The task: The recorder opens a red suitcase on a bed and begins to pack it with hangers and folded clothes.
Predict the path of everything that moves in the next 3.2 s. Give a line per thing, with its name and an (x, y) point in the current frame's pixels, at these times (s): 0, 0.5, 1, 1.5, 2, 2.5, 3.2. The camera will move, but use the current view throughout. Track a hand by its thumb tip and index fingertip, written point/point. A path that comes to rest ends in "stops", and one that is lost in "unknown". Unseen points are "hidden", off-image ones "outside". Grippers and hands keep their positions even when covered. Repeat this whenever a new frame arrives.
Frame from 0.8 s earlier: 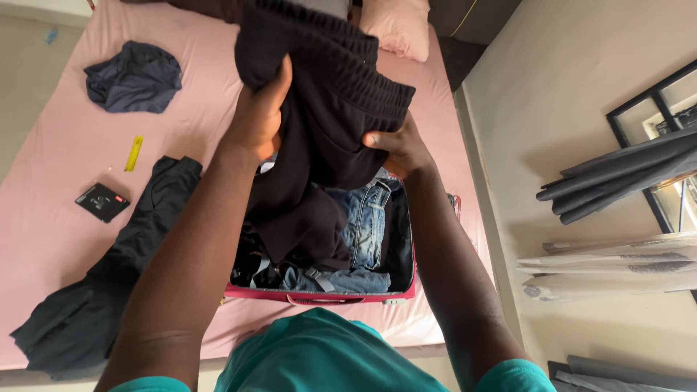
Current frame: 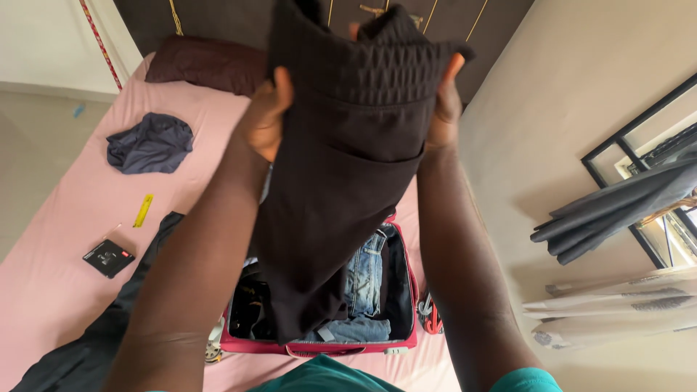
black sweatpants: (332, 174) (343, 168) (318, 148) (346, 121) (148, 89) outside (44, 302)
left hand: (287, 72)/(317, 61) (363, 76)/(356, 34) (299, 152)/(326, 116) (267, 233)/(274, 196) outside outside outside
right hand: (453, 63)/(406, 45) (397, 68)/(384, 51) (341, 56)/(347, 24) outside (327, 16)/outside (128, 64)/(110, 59) (100, 200)/(104, 202)

